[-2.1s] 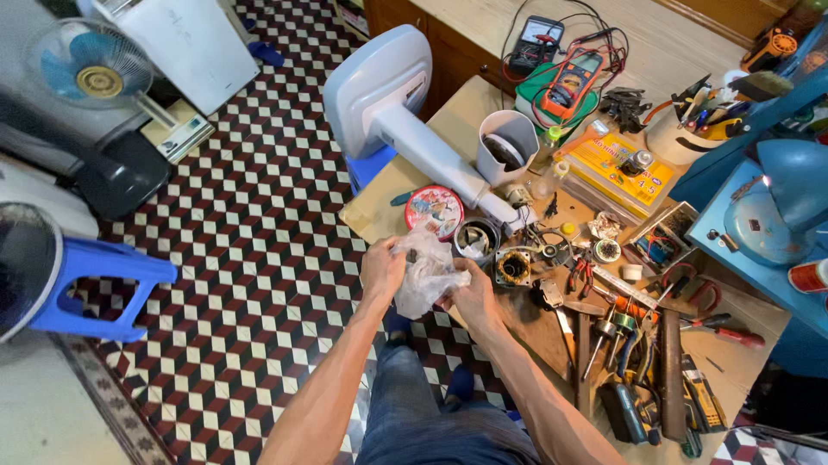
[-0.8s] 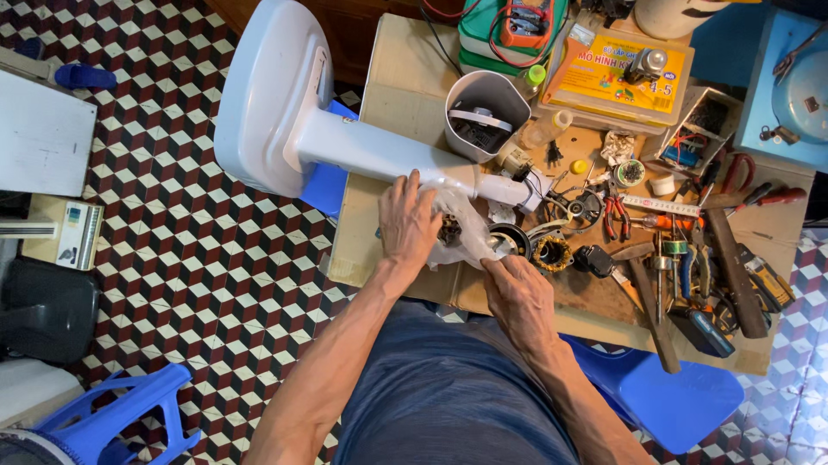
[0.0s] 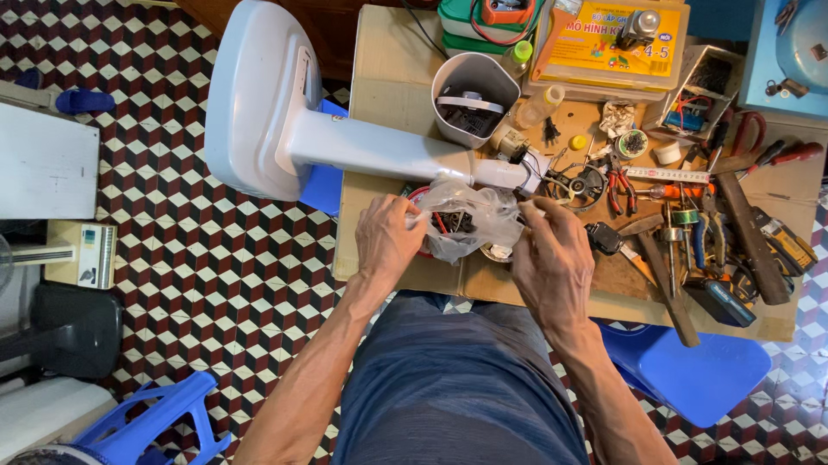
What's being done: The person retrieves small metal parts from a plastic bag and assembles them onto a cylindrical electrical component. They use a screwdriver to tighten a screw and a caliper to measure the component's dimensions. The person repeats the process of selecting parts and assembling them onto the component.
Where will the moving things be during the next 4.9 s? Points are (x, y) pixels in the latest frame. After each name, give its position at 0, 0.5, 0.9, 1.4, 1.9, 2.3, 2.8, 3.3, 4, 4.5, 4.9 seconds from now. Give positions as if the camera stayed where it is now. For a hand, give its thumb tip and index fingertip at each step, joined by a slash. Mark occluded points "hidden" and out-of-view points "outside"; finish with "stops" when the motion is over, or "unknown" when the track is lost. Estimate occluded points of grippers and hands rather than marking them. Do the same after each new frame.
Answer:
whitish plastic bag with printed logo: (468, 220) (480, 215) (464, 221) (467, 228) (484, 223) (494, 214) stops
green motor rotor with shaft: (684, 217) (684, 217) (684, 217) (684, 217) (684, 217) (684, 217) (684, 217) (687, 220) (764, 191) stops
small brass bushing: hidden hidden hidden hidden hidden (507, 203) (619, 210) (667, 200) (722, 174) (717, 180) (710, 185)
left hand: (425, 218)/(412, 215) (442, 217)/(436, 207) (421, 224)/(427, 216) (441, 219)/(447, 217) (461, 221)/(459, 210) (509, 203)/(506, 200) (616, 215)/(608, 204) (658, 203)/(654, 192) (716, 179)/(707, 167) (712, 178)/(707, 172) (701, 181)/(697, 176)
right hand: (530, 240)/(529, 215) (485, 202)/(470, 179) (488, 208)/(479, 192) (487, 228)/(482, 214) (504, 273)/(507, 249) (679, 280)/(674, 275) (698, 235)/(693, 232) (653, 225)/(675, 223) (732, 211)/(710, 189) (729, 205)/(700, 185) (736, 203)/(697, 190)

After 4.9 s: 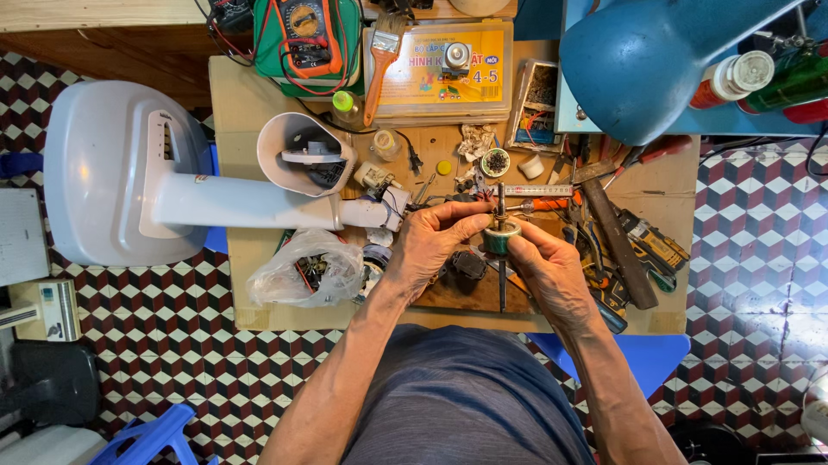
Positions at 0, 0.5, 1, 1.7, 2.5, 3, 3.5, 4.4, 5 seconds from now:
green motor rotor with shaft: (501, 239) (497, 241) (494, 245) (493, 246) (494, 246) (494, 243) (492, 246) (539, 237) (551, 235)
small brass bushing: (497, 220) (494, 221) (492, 225) (491, 228) (491, 230) (491, 229) (489, 231) (468, 237) (408, 249)
left hand: (481, 220)/(490, 209) (478, 223)/(488, 212) (476, 227)/(483, 208) (476, 228)/(477, 212) (476, 230)/(481, 217) (475, 229)/(481, 215) (474, 232)/(480, 216) (460, 245)/(464, 226) (398, 255)/(405, 246)
right hand: (514, 240)/(496, 221) (514, 240)/(491, 224) (511, 243)/(489, 229) (510, 247)/(493, 230) (508, 252)/(494, 227) (505, 250)/(494, 226) (504, 252)/(493, 229) (529, 236)/(550, 224) (545, 248)/(558, 237)

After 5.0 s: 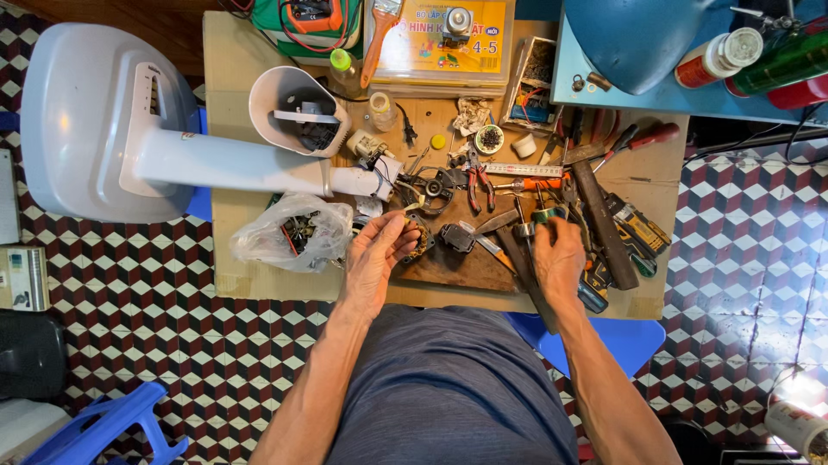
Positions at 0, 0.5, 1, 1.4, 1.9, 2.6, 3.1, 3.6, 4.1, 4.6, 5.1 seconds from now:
whitish plastic bag with printed logo: (294, 232) (294, 232) (294, 232) (294, 232) (294, 232) (311, 223) (311, 227) (305, 222) (315, 220) (319, 222) (285, 231)
silver motor rotor with shaft: (525, 230) (528, 231) (452, 246) (460, 244) (528, 231) stops
small brass bushing: (405, 217) (424, 221) (408, 208) (414, 208) hidden hidden hidden hidden hidden hidden hidden
left hand: (396, 222)/(402, 215) (410, 227)/(422, 210) (397, 211)/(406, 207) (400, 216)/(406, 208) (305, 234)/(300, 227) (280, 229)/(289, 215) (286, 222)/(295, 215) (299, 256)/(305, 254) (283, 242)/(291, 216) (277, 242)/(283, 206) (218, 238)/(227, 227)
right hand: (538, 229)/(551, 219) (517, 232)/(537, 227) (451, 265)/(465, 228) (455, 261)/(468, 231) (520, 232)/(541, 221) (324, 222)/(320, 205) (340, 224)/(346, 206) (327, 225)/(325, 215) (346, 220)/(351, 225) (338, 224)/(342, 222) (307, 219)/(307, 221)

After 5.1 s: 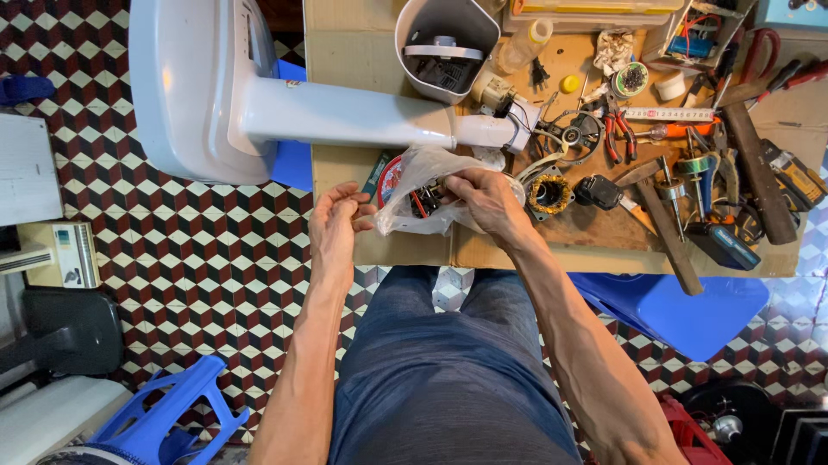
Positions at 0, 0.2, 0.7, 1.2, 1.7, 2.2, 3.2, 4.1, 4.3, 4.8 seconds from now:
whitish plastic bag with printed logo: (433, 191) (431, 192) (441, 186) (453, 184) (452, 186) (439, 186) (445, 186) (427, 189) stops
left hand: (353, 200)/(358, 188) (347, 182)/(367, 179) (392, 186)/(384, 191) (402, 173)/(390, 179) (415, 191)/(392, 194) (395, 203)/(384, 203) (406, 174)/(403, 169) (390, 193)/(385, 198) (388, 199)/(388, 202) (406, 149)/(396, 144)
right hand: (450, 179)/(441, 182) (461, 179)/(445, 184) (446, 190)/(443, 188) (440, 227)/(434, 218) (467, 189)/(468, 189) (423, 203)/(424, 185) (455, 202)/(447, 198) (467, 197)/(483, 139) (455, 186)/(484, 120) (451, 213)/(457, 214)

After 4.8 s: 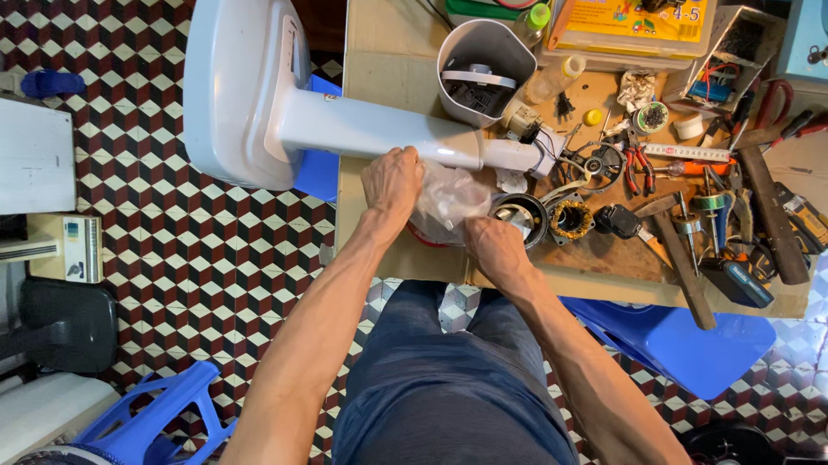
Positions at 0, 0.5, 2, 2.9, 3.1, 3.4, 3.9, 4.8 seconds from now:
whitish plastic bag with printed logo: (450, 201) (454, 199) (455, 204) (340, 234) (365, 172) (411, 37) (394, 52) (393, 79)
clear plastic bag of small metal parts: hidden hidden hidden (437, 244) (425, 242) (435, 217) (440, 201) (451, 211)
left hand: (428, 165)/(418, 159) (438, 196)/(431, 193) (423, 205)/(438, 182) (321, 254)/(333, 236) (329, 196)/(344, 184) (353, 69)/(377, 62) (377, 70)/(367, 74) (443, 248)/(421, 246)
right hand: (467, 229)/(472, 230) (477, 192)/(474, 189) (497, 191)/(493, 229) (462, 220)/(479, 271) (457, 230)/(473, 267) (464, 237)/(471, 242) (472, 233)/(478, 234) (509, 179)/(505, 179)

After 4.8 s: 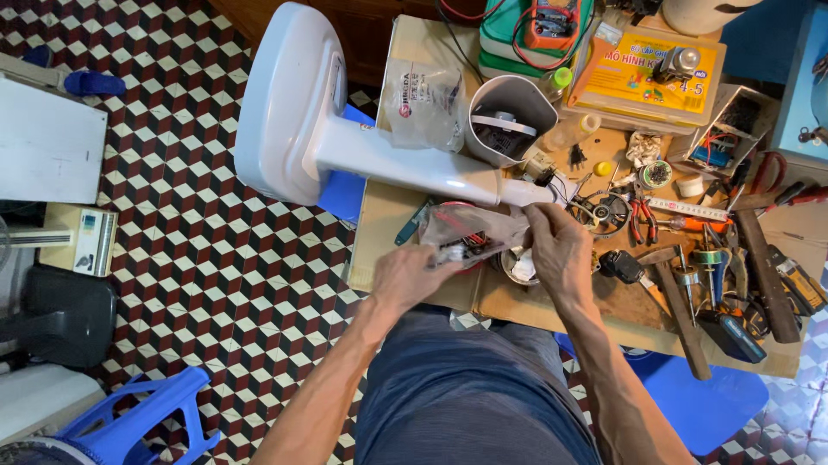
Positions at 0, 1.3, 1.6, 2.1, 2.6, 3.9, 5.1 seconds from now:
left hand: (460, 268)/(437, 264) (428, 251)/(433, 199) (454, 258)/(457, 227) (451, 247)/(452, 228) (459, 262)/(465, 243) (450, 250)/(445, 215) (426, 245)/(425, 210)
right hand: (529, 210)/(524, 209) (499, 245)/(488, 240) (498, 240)/(490, 236) (506, 270)/(498, 246) (508, 274)/(503, 252) (501, 271)/(505, 251) (497, 223)/(498, 192)

